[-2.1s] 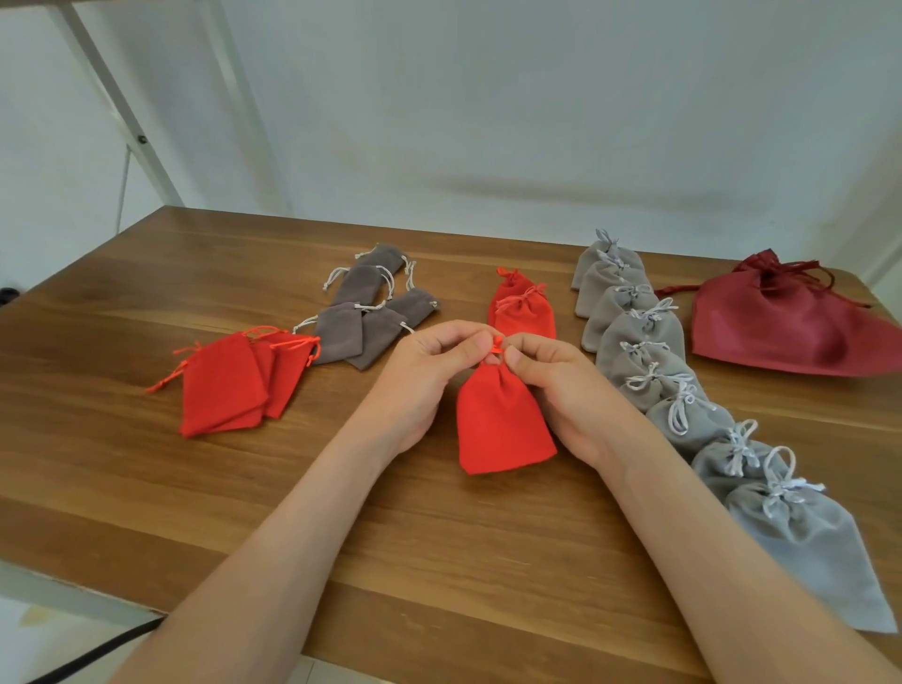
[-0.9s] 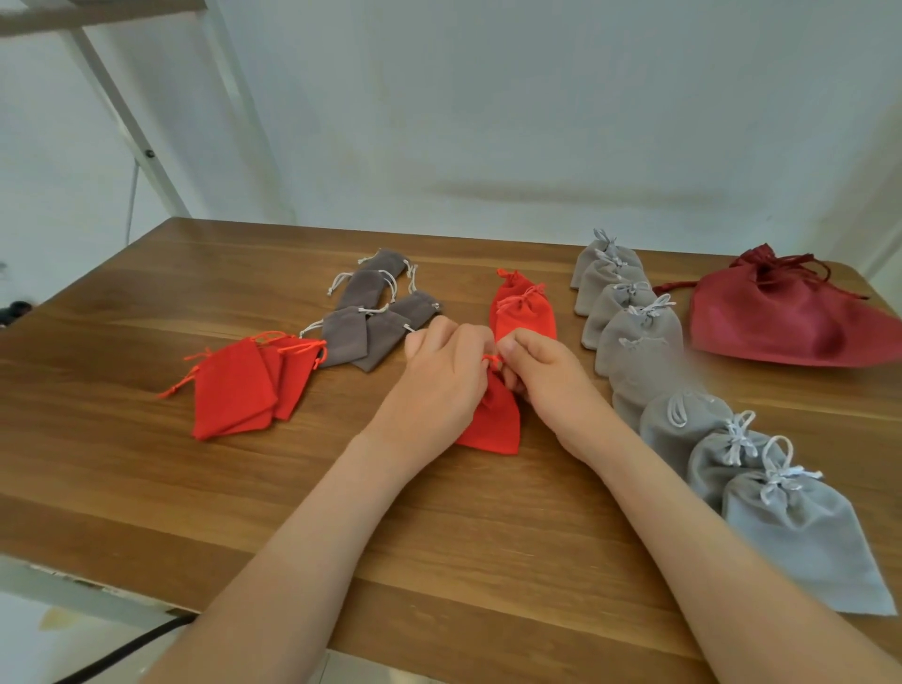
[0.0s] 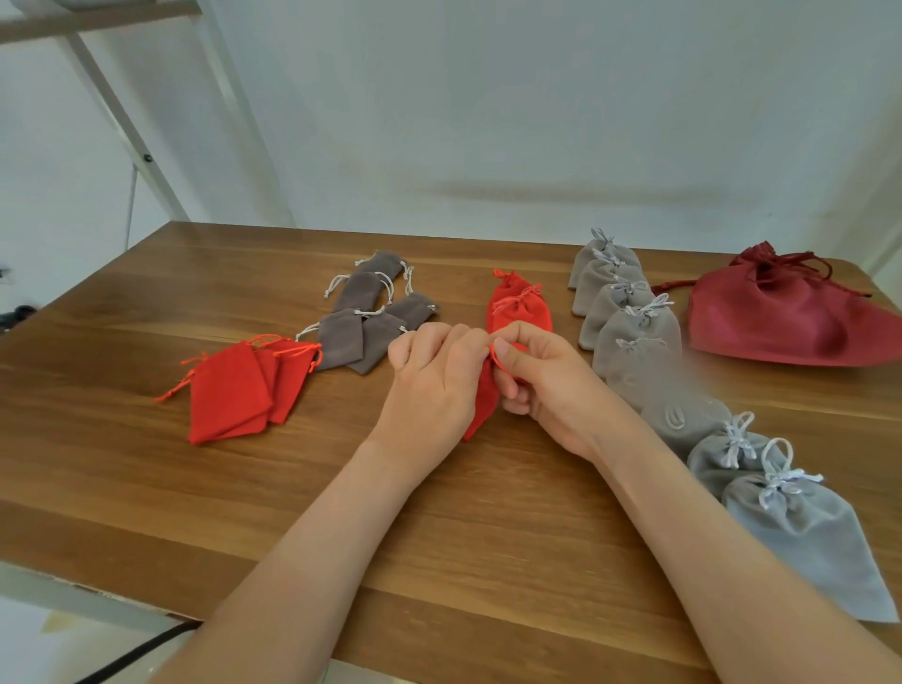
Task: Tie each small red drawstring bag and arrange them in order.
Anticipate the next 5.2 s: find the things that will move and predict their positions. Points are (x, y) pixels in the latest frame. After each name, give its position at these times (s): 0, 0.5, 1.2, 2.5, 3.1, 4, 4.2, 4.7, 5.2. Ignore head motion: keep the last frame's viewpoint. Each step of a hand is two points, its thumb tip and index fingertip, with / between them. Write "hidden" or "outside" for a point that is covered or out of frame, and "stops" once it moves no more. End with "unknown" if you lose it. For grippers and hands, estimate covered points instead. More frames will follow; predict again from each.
small red drawstring bag: (483, 396) (468, 388) (483, 383) (505, 344) stops
small red drawstring bag: (227, 392) (227, 392) (227, 392) (227, 392) (217, 395) (463, 350) (461, 368) (472, 399) (474, 429)
left hand: (481, 342)/(480, 335) (478, 332)/(471, 335) (455, 326)/(455, 348) (419, 361)/(423, 346) (285, 391)/(270, 356) (437, 335)/(458, 315) (423, 321)/(433, 288) (437, 317)/(439, 330) (453, 361)/(443, 382)
right hand: (489, 343)/(487, 355) (491, 337)/(486, 364) (520, 315)/(518, 350) (465, 382)/(456, 334) (450, 399)/(439, 376) (474, 323)/(454, 318) (472, 340)/(454, 326) (496, 317)/(473, 331) (495, 327)/(499, 328)

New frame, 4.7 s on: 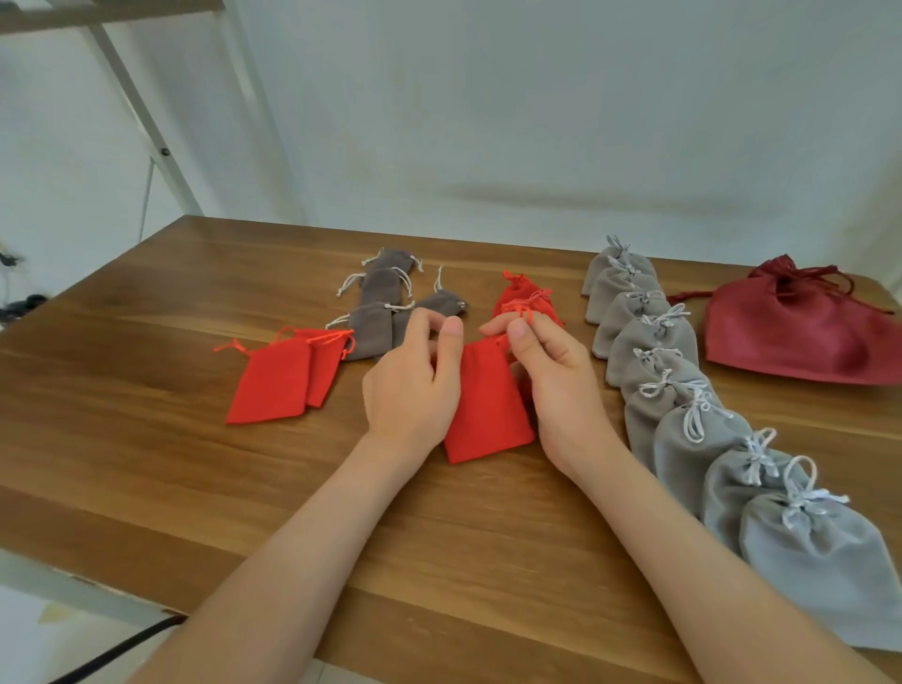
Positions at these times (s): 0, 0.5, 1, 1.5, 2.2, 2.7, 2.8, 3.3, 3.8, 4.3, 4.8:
small red drawstring bag: (486, 402) (488, 433) (493, 464) (489, 441) (487, 434) (474, 439) (473, 440) (483, 418) (489, 421) (491, 434) (501, 442)
left hand: (451, 318)/(451, 332) (465, 364)/(454, 385) (469, 332)/(470, 341) (516, 365)/(480, 339) (504, 356)/(503, 368) (457, 321)/(457, 361) (455, 322)/(460, 356) (463, 327)/(479, 345) (498, 338)/(480, 370) (498, 353)/(508, 339) (517, 367)/(510, 387)
right hand: (510, 320)/(487, 334) (509, 331)/(514, 331) (467, 396)/(479, 409) (486, 348)/(470, 350) (487, 344)/(482, 350) (464, 365)/(460, 373) (465, 365)/(459, 375) (489, 335)/(474, 336) (504, 332)/(482, 329) (497, 343)/(496, 355) (504, 347)/(496, 354)

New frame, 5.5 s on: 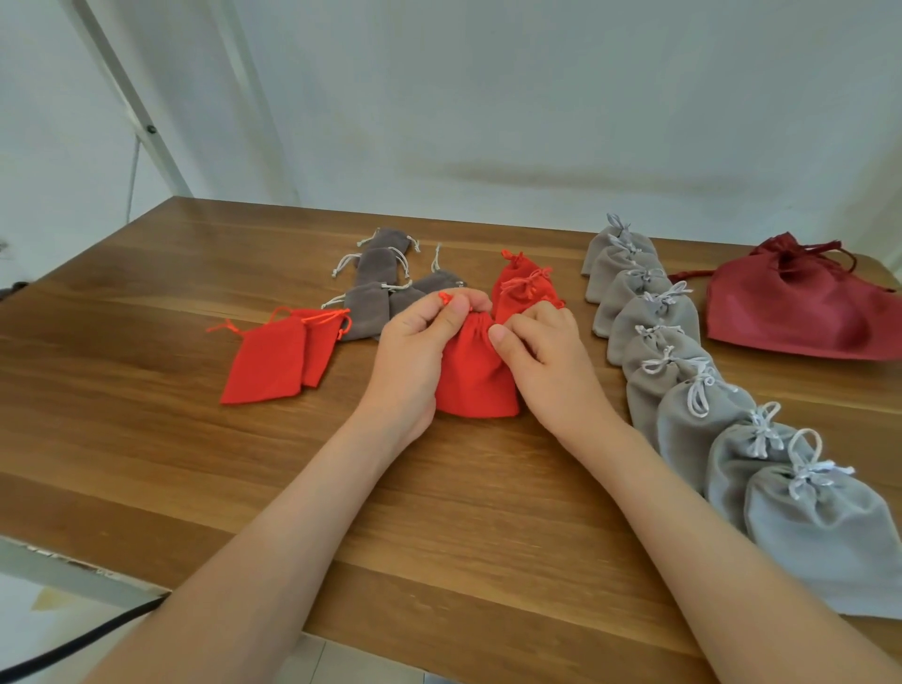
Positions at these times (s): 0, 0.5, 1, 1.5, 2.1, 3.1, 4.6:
small red drawstring bag: (475, 369) (484, 393) (488, 383) (486, 389) (498, 404) (489, 398) (506, 394)
left hand: (464, 298)/(484, 299) (487, 312)/(476, 300) (479, 312)/(495, 296) (481, 315)/(495, 317) (498, 329)/(501, 327) (494, 322)/(495, 331) (496, 312)/(507, 322)
right hand: (492, 326)/(495, 358) (523, 298)/(532, 340) (501, 325)/(481, 319) (493, 328)/(484, 317) (502, 332)/(504, 308) (504, 322)/(498, 325) (496, 324)/(497, 344)

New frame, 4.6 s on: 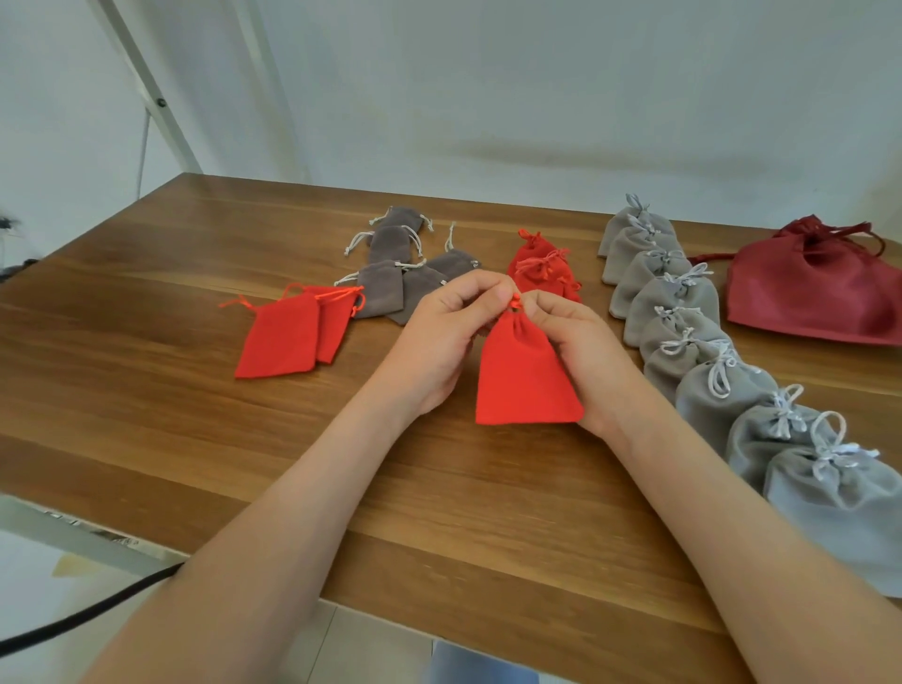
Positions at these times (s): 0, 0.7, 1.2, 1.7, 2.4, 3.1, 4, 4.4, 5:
small red drawstring bag: (523, 372) (515, 395) (503, 387) (491, 382) (489, 382) (494, 345) (549, 353) (542, 350) (571, 336)
left hand: (514, 289)/(525, 300) (499, 339)/(493, 341) (492, 310)/(486, 324) (497, 298)/(491, 306) (504, 304)/(498, 304) (475, 304)/(482, 298) (485, 294)/(486, 296) (475, 301)/(472, 297) (326, 320)/(320, 314)
right hand: (513, 303)/(515, 322) (509, 320)/(504, 342) (509, 312)/(485, 315) (508, 310)/(505, 324) (513, 314)/(507, 326) (534, 291)/(521, 305) (564, 307)/(561, 296) (562, 306)/(575, 265) (477, 348)/(466, 295)

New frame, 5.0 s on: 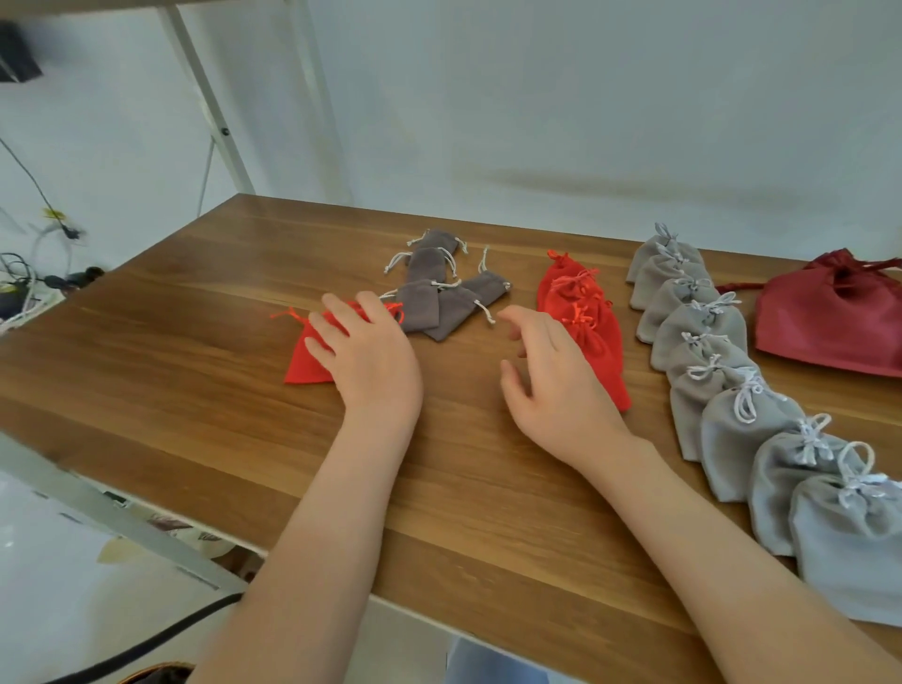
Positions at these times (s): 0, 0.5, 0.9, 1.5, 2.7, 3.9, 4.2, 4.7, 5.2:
small red drawstring bag: (313, 355) (302, 345) (513, 318) (530, 387) (535, 356) (506, 441) (516, 427) (542, 411) (547, 419)
left hand: (367, 332)/(360, 327) (349, 335)/(347, 318) (481, 302)/(489, 285) (494, 308)/(495, 323) (479, 296)/(467, 350) (513, 329)/(511, 355) (512, 321)/(508, 334) (538, 336)/(533, 355) (553, 349)/(558, 361)
right hand: (507, 364)/(499, 314) (513, 361)/(496, 326) (525, 321)/(565, 260) (529, 316)/(514, 318) (612, 278)/(588, 300) (503, 362)/(523, 376) (518, 342)/(524, 355) (538, 321)/(543, 330) (536, 321)/(535, 325)

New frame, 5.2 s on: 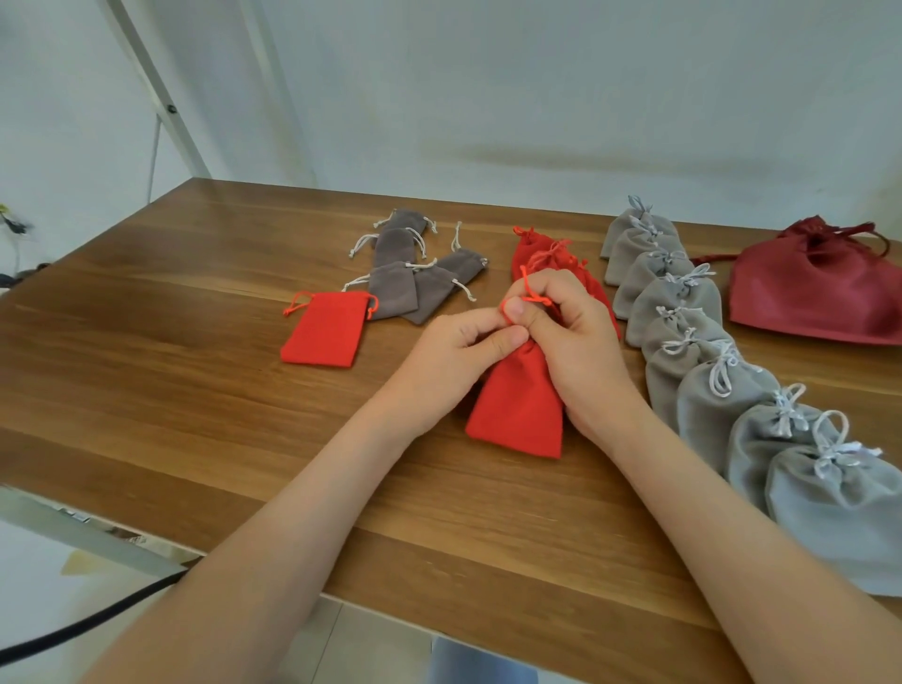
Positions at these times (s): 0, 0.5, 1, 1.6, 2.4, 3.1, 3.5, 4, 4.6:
small red drawstring bag: (517, 403) (492, 362) (481, 362) (479, 368) (496, 339) (475, 345) (491, 389) (490, 404) (513, 409)
left hand: (525, 330)/(531, 342) (493, 289)/(509, 289) (479, 289)/(490, 302) (464, 280)/(482, 305) (449, 257)/(462, 277) (447, 269)/(466, 291) (485, 295)/(511, 316) (495, 299)/(487, 275) (524, 333)/(520, 357)
right hand: (506, 300)/(503, 305) (488, 315)/(503, 297) (513, 303)/(511, 304) (518, 294)/(526, 336) (512, 311)/(507, 324) (533, 272)/(522, 277) (500, 309)/(490, 298) (497, 317)/(484, 314) (518, 314)/(515, 319)

